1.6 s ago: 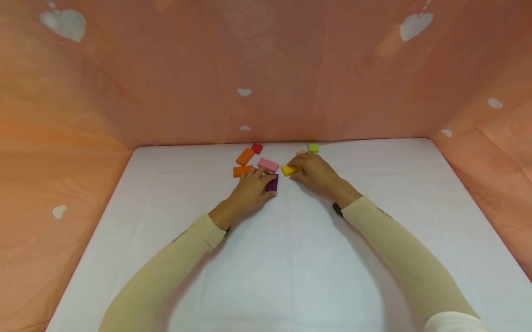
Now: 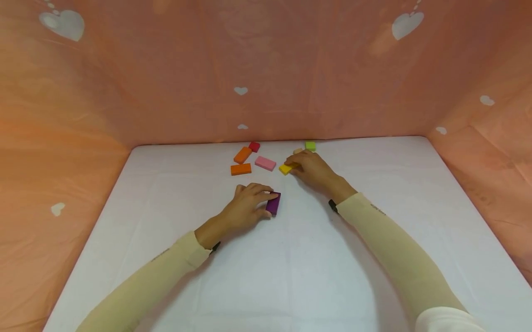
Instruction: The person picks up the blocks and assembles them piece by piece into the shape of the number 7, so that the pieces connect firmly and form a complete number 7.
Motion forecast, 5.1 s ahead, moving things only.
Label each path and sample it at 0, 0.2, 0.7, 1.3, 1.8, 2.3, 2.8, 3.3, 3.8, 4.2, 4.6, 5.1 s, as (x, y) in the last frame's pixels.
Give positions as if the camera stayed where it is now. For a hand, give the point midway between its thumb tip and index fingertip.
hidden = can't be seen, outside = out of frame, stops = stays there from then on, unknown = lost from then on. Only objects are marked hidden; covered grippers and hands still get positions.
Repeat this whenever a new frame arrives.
purple rectangular block: (274, 204) (274, 208) (273, 220) (273, 228) stops
left hand: (272, 206) (273, 210) (272, 222) (271, 230) stops

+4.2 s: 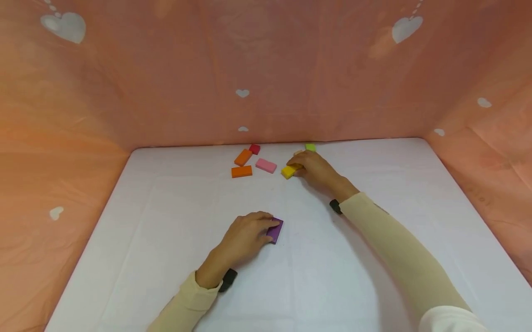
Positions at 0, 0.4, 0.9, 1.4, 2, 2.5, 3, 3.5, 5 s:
yellow rectangular block: (290, 171) (289, 175) (289, 178) (287, 186) (284, 194) (283, 199) (281, 208) (281, 210) (280, 212)
right hand: (287, 170) (287, 174) (286, 179) (284, 187) (281, 195) (280, 201) (277, 208) (277, 211) (275, 213)

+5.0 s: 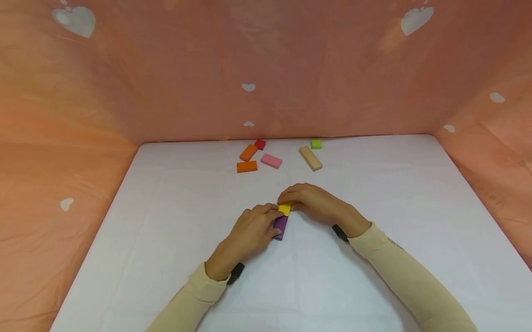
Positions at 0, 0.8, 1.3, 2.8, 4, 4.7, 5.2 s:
right hand: (280, 208) (280, 209) (282, 205) (290, 172) (279, 164) (274, 162) (272, 159)

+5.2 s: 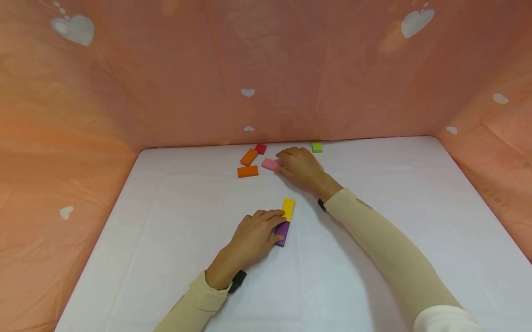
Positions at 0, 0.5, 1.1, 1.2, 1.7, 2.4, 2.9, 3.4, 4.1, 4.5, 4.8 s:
pink rectangular block: (272, 165) (271, 165) (272, 165) (272, 165) (273, 165) (275, 166) (276, 169) (278, 172) (280, 177) (282, 179) (284, 181)
right hand: (273, 163) (267, 164) (268, 165) (268, 165) (269, 164) (271, 165) (272, 169) (274, 172) (276, 176) (278, 179) (280, 180)

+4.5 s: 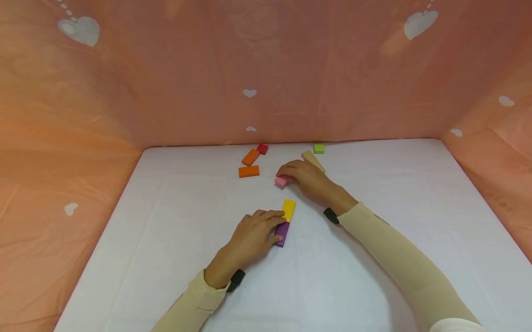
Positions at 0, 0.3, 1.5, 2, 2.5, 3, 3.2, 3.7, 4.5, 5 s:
pink rectangular block: (283, 180) (284, 182) (291, 190) (292, 192) (293, 193) (292, 194) stops
right hand: (279, 179) (281, 181) (286, 190) (288, 191) (288, 193) (287, 195) stops

